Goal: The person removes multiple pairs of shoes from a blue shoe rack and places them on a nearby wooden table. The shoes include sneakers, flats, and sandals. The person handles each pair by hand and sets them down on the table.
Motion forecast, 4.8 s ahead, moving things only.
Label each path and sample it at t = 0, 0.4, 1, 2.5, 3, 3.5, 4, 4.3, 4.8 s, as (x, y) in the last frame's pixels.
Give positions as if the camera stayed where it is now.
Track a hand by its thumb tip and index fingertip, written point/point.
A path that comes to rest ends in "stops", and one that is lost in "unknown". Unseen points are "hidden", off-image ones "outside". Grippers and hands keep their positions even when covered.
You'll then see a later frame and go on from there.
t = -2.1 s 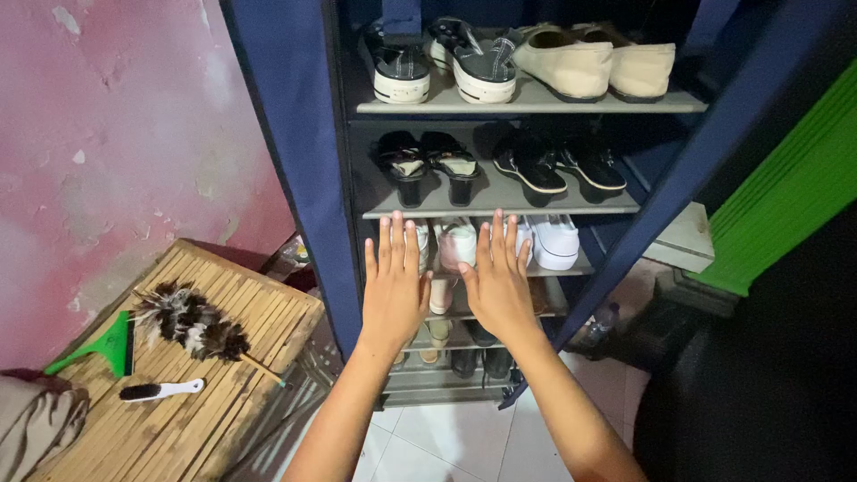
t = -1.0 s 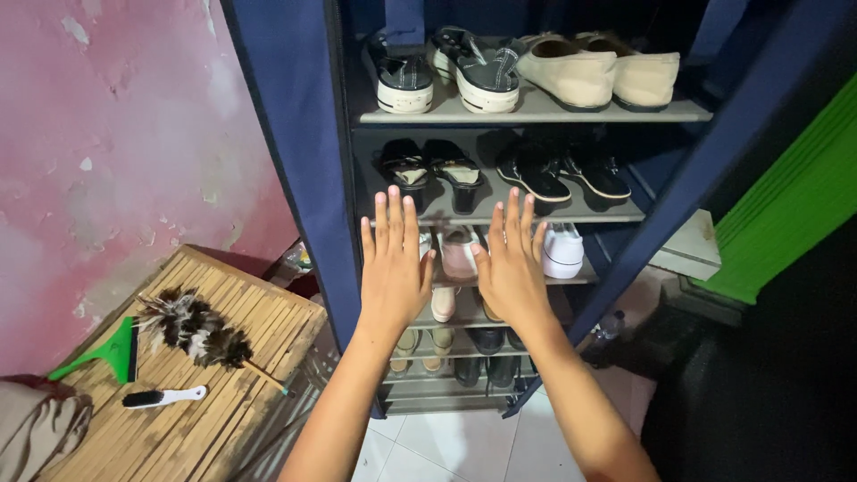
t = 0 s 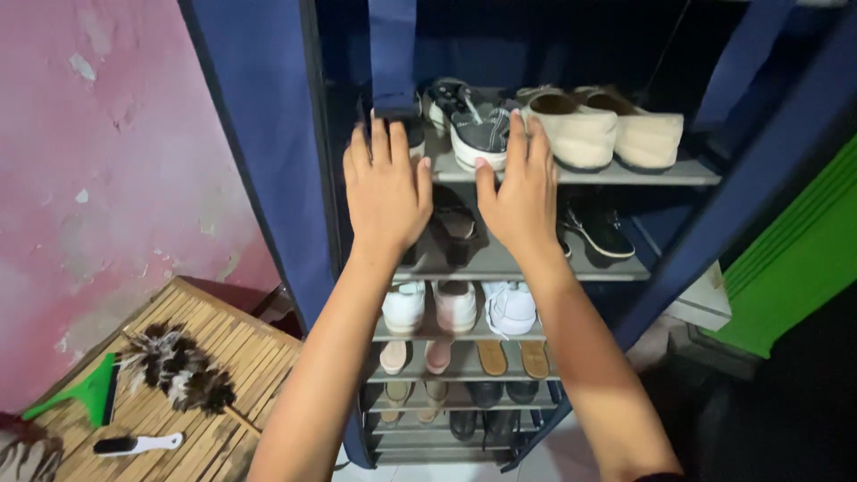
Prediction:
black canvas sneaker: (406, 134) (399, 123) (418, 111) (196, 402) (97, 439) (57, 447) outside outside outside
black canvas sneaker: (471, 127) (466, 123) (497, 119) (329, 376) (238, 398) (177, 401) outside outside outside
left hand: (426, 161)/(391, 115) (424, 152)/(392, 144) (446, 149)/(415, 137) outside outside outside outside outside outside
right hand: (481, 164)/(517, 111) (456, 164)/(497, 95) (484, 160)/(535, 111) outside/(355, 456) outside/(274, 478) (200, 480)/(229, 454) outside outside outside

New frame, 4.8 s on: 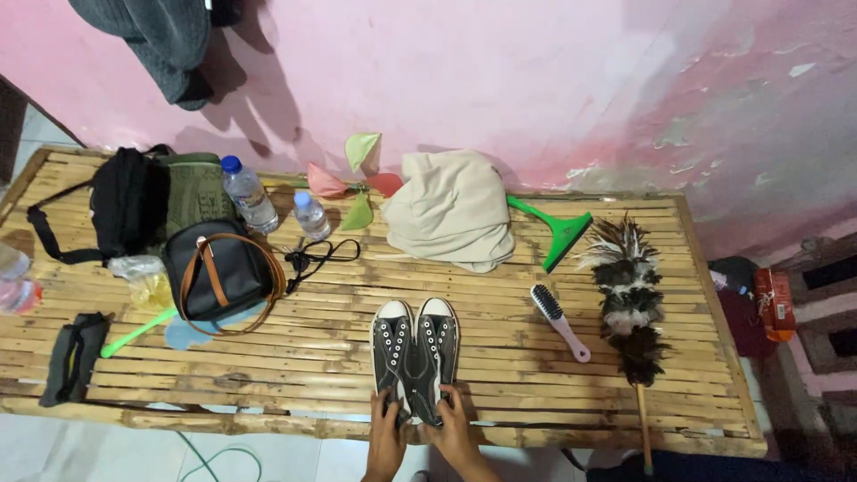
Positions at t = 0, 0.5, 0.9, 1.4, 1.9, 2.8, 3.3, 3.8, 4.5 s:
beige ballet flat: hidden hidden hidden hidden hidden hidden hidden outside (489, 390)
beige ballet flat: hidden hidden hidden hidden hidden hidden hidden outside (542, 407)
left hand: (403, 420)/(401, 399) (403, 435)/(394, 391) outside/(588, 441) outside unknown
right hand: (417, 422)/(430, 404) (474, 435)/(478, 402) outside unknown

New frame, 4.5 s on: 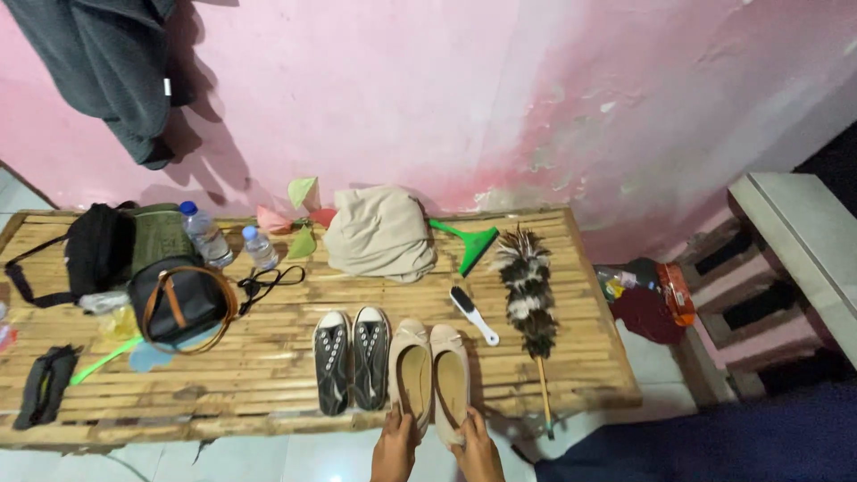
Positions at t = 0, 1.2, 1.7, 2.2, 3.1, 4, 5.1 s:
beige ballet flat: (410, 375) (413, 344) stops
beige ballet flat: (450, 380) (446, 346) stops
left hand: (415, 436)/(411, 416) (420, 433)/(418, 380) outside outside outside outside outside
right hand: (450, 447)/(459, 416) (508, 462)/(532, 438) outside outside outside outside outside

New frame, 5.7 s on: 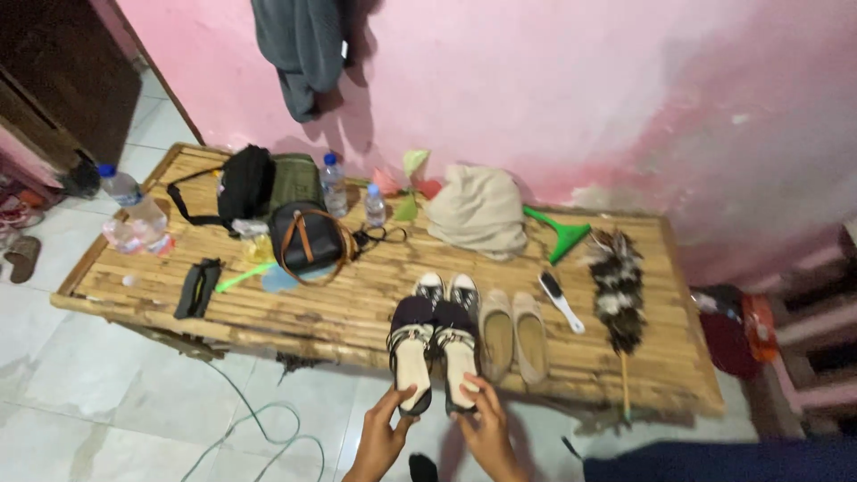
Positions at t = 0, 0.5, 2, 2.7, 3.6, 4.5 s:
black strappy heeled sandal: (411, 352) (379, 324) (359, 309) stops
black strappy heeled sandal: (458, 355) (411, 323) (398, 311) stops
left hand: (416, 415)/(413, 386) (382, 369)/(387, 339) (550, 442)/(580, 397) outside outside outside
right hand: (455, 415)/(461, 390) (403, 362)/(406, 343) outside outside outside outside

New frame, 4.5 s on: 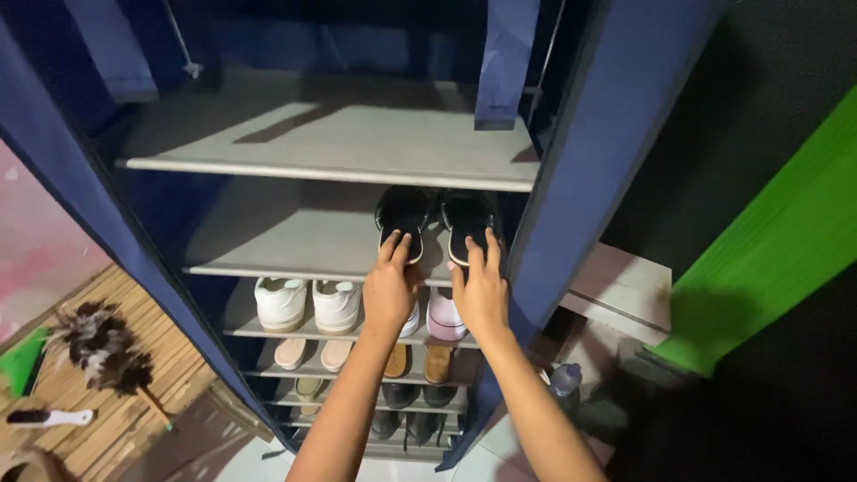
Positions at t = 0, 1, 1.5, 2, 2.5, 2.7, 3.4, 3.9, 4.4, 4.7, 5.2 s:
black slide sandal: (400, 225) (265, 328) outside outside outside outside outside (58, 478) (71, 459) (69, 459) (54, 446)
black slide sandal: (470, 228) (362, 307) outside outside (79, 457) (64, 454) (70, 438) (79, 420) (107, 422) stops
left hand: (415, 274)/(405, 235) (282, 424)/(275, 382) outside outside outside outside outside outside/(83, 480) outside/(95, 465) outside/(95, 461) (57, 479)/(2, 464)
right hand: (451, 265)/(468, 237) (372, 391)/(392, 361) outside outside outside/(114, 473) outside/(92, 465) (98, 472)/(90, 454) (116, 452)/(101, 433) (149, 454)/(137, 439) (149, 464)/(135, 444) (169, 416)/(171, 387)

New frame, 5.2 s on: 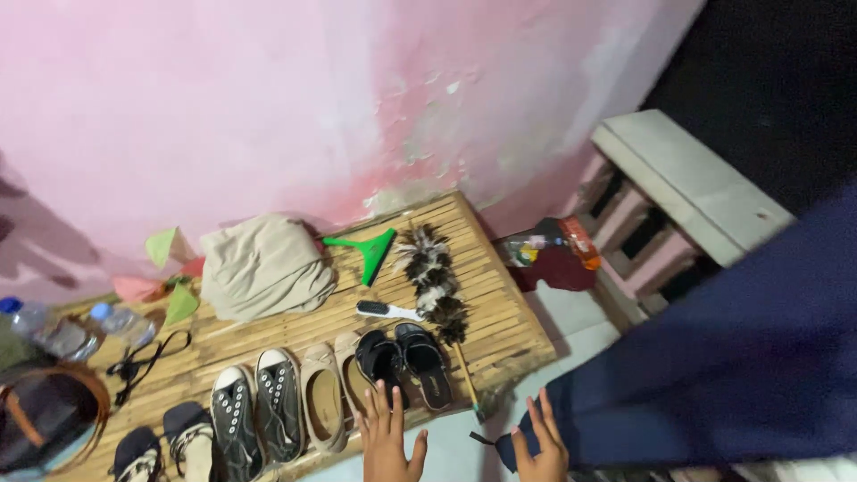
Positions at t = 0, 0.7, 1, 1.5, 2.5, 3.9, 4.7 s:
off-white sneaker: (852, 468) (852, 468) (852, 468) (852, 468) outside outside outside
off-white sneaker: outside outside outside outside outside outside (233, 463)
left hand: (421, 432)/(393, 390) outside outside outside/(787, 474) outside outside outside
right hand: (517, 431)/(530, 401) outside outside outside outside outside outside

